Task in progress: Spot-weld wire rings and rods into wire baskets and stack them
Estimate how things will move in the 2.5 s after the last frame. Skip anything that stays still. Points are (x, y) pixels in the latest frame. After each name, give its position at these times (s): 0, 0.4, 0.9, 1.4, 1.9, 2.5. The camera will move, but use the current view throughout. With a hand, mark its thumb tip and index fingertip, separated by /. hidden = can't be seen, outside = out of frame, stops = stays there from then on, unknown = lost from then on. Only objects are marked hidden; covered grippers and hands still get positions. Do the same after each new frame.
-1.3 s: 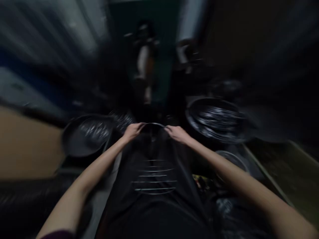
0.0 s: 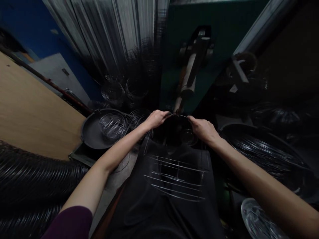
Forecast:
left hand: (170, 116)/(171, 116) (171, 116)/(172, 115) (169, 115)/(170, 115) (169, 114)/(167, 116) (174, 115)/(170, 117) (145, 158)/(155, 165)
right hand: (191, 123)/(187, 118) (190, 121)/(188, 117) (189, 120)/(187, 118) (188, 118)/(187, 120) (195, 121)/(193, 125) (226, 133)/(216, 137)

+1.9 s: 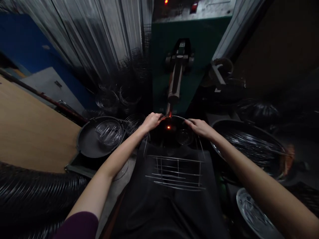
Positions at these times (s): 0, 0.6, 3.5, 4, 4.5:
wire basket with hoop handles: (175, 159) (175, 160) hidden (189, 161) (150, 153)
left hand: (165, 118)/(163, 120) (142, 161)/(152, 167) unknown
right hand: (185, 122)/(184, 126) (210, 131)/(203, 135) unknown

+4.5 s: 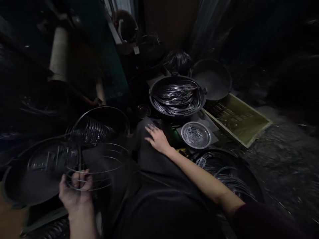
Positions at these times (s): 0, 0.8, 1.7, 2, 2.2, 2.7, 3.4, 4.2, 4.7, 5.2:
wire basket with hoop handles: (99, 156) (119, 149) (117, 145) (112, 149) (103, 145) (91, 134) (84, 131) (85, 131) (83, 133) (83, 129)
short metal rod: hidden hidden hidden hidden hidden (150, 128) (96, 115) (95, 115) (94, 114) hidden
left hand: (66, 176)/(69, 179) (91, 162)/(96, 170) (89, 156)/(95, 155) (91, 158)/(97, 155) (80, 153)/(88, 150) (68, 143)/(78, 138) (65, 143)/(77, 138) (61, 140)/(75, 135) (57, 136)/(71, 132) (54, 134)/(67, 130)
right hand: (143, 138)/(142, 129) (166, 129)/(167, 123) (189, 135)/(192, 134) (187, 137)/(190, 140) (188, 136)/(192, 138) (150, 127)/(152, 126) (95, 116)/(101, 115) unknown

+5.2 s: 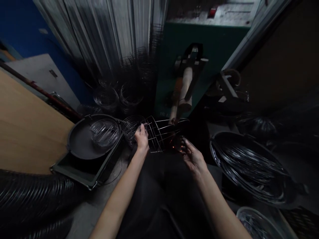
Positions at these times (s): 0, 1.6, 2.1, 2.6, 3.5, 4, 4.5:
wire basket with hoop handles: (159, 133) (162, 164) (138, 159) (152, 148) (160, 138) (157, 134) (157, 133)
short metal rod: hidden hidden hidden (206, 183) (178, 130) (177, 129) (177, 127)
left hand: (143, 123)/(147, 124) (138, 149)/(144, 157) (131, 155)/(138, 163) (134, 142)/(139, 146) (141, 134)/(144, 139) (140, 129)/(143, 134) (141, 126)/(144, 131)

